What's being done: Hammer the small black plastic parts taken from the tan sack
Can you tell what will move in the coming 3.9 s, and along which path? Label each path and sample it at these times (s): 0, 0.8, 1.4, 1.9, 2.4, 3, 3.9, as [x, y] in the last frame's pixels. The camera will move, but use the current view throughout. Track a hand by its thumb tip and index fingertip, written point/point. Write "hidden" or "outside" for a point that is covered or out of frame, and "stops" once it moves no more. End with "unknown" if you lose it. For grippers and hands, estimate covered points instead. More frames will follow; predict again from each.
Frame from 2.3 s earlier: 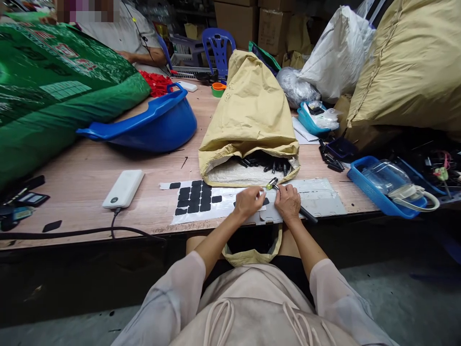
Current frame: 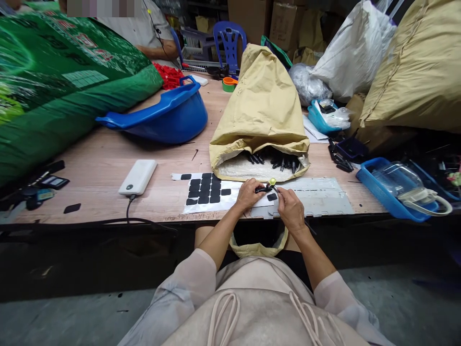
small hammer with yellow tip: [290, 206] [300, 196] stops
black plastic part: [262, 189] [264, 189] [263, 188] [274, 239] hidden hidden hidden
left hand: [264, 192]/[265, 188] [263, 192]/[264, 189] [262, 187]/[265, 187] [273, 240]/[276, 236] [267, 188]/[267, 187] [253, 163]/[249, 163] [263, 193]/[263, 189]
right hand: [281, 193]/[277, 188] [289, 187]/[287, 183] stops

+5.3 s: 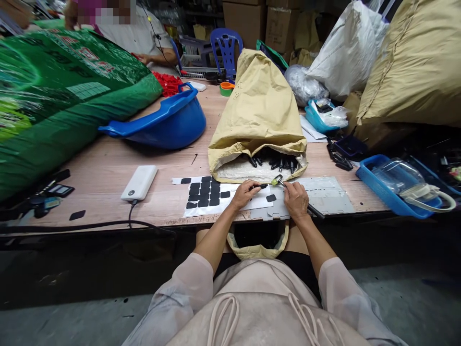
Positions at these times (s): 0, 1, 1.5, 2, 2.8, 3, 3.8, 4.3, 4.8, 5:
small hammer with yellow tip: [297, 197] [296, 197] [295, 197] [296, 198] [296, 197] [297, 198] [287, 208] [290, 202] [296, 197] [296, 197]
black plastic part: [259, 186] [262, 196] hidden hidden hidden hidden hidden hidden hidden hidden
left hand: [260, 187]/[261, 187] [262, 193]/[261, 202] [261, 238]/[262, 237] [250, 164]/[255, 160] [262, 196]/[262, 192] [261, 195]/[262, 192] [262, 194]/[263, 190] stops
right hand: [287, 188]/[283, 183] [284, 189]/[283, 185] [284, 189]/[283, 186] [284, 190]/[283, 187] [284, 190]/[284, 184] [286, 189]/[284, 185] [277, 197]/[272, 190] [279, 189]/[275, 183] [285, 188]/[283, 183] [284, 188]/[283, 184]

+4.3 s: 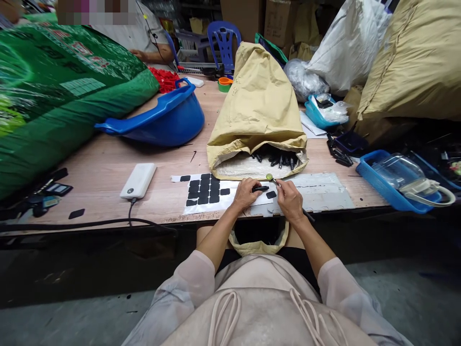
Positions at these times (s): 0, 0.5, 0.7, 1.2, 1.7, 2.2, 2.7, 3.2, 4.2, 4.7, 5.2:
small hammer with yellow tip: [290, 199] [296, 193] [296, 193] [296, 193] [296, 193] [295, 193] [296, 193] [297, 193] [284, 204] [297, 194] [296, 196]
black plastic part: [260, 188] [259, 188] [260, 188] [264, 199] hidden hidden hidden hidden hidden hidden hidden
black plastic part: hidden hidden hidden hidden hidden [256, 158] [260, 177] [261, 186] [258, 187] [263, 187] [266, 191]
left hand: [260, 191]/[261, 187] [259, 189]/[261, 187] [259, 189]/[261, 188] [264, 200]/[266, 199] [266, 234]/[268, 231] [263, 161]/[256, 159] [258, 182]/[258, 180] [260, 190]/[259, 186] [261, 190]/[261, 187] [261, 191]/[261, 187] [260, 192]/[261, 192]
right hand: [279, 186]/[275, 180] [284, 185]/[282, 180] [284, 185]/[283, 181] [283, 186]/[283, 182] [283, 185]/[283, 182] [283, 186]/[283, 184] [284, 186]/[283, 183] [286, 184]/[283, 179] [274, 192]/[269, 185] [285, 185]/[282, 179] [285, 187]/[284, 184]

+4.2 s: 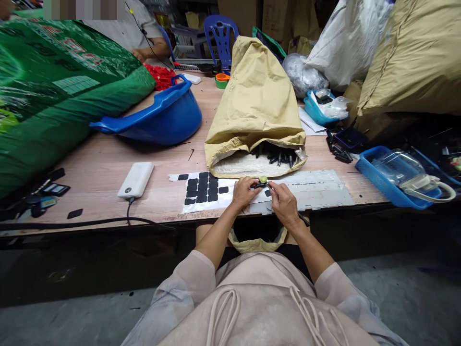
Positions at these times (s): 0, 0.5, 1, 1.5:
small hammer with yellow tip: [283, 201] [296, 192] stops
left hand: [260, 188]/[260, 185] [259, 188]/[260, 184] [259, 189]/[260, 190] [252, 234]/[251, 235]
right hand: [273, 190]/[268, 183] [284, 182]/[281, 177] [284, 184]/[283, 182] [283, 185]/[283, 182]

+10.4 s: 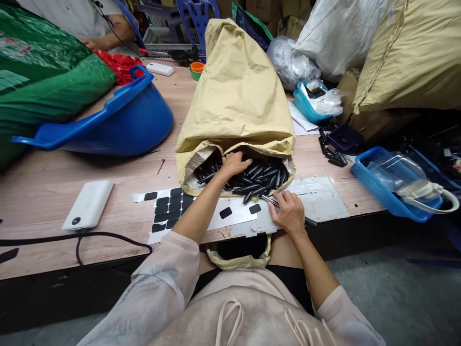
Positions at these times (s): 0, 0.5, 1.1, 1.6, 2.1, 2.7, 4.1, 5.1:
small hammer with yellow tip: [285, 209] [284, 209] [286, 209] [285, 206] [286, 208] [272, 238] [305, 217] [306, 217]
black plastic part: hidden hidden hidden [264, 204] [248, 206] [245, 211] [252, 207] hidden
left hand: [249, 160]/[244, 157] [216, 152]/[206, 156] [229, 174]/[228, 166] [260, 208]/[260, 204] [246, 211]/[245, 207] [249, 215]/[249, 209] [248, 210]/[249, 210] [251, 221]/[249, 220]
right hand: [271, 202]/[273, 196] [271, 202]/[273, 196] [273, 202]/[273, 197] [274, 202]/[273, 199] [278, 205]/[278, 203] [268, 235]/[262, 224] [298, 208]/[294, 197] [294, 208]/[293, 197]

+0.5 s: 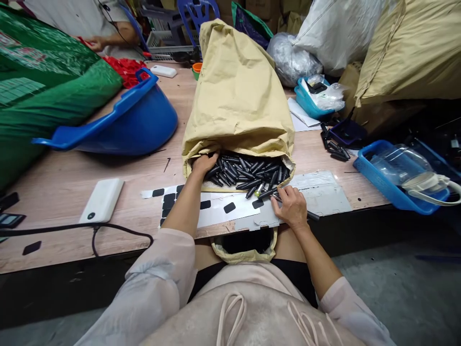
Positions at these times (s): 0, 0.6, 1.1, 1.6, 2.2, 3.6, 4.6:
small hammer with yellow tip: [287, 204] [289, 204] [288, 201] [289, 203] [275, 231] [308, 211] [309, 212]
black plastic part: hidden hidden [267, 199] [251, 201] [249, 206] [255, 202] hidden
left hand: [220, 149]/[210, 154] [232, 170]/[231, 163] [263, 203]/[263, 199] [250, 206]/[249, 202] [252, 210]/[252, 204] [251, 205]/[252, 205] [254, 215]/[253, 214]
right hand: [274, 197]/[276, 191] [276, 197]/[276, 192] [277, 197]/[276, 194] [281, 199]/[281, 198] [271, 228]/[265, 217] [301, 202]/[297, 192] [297, 202]/[296, 192]

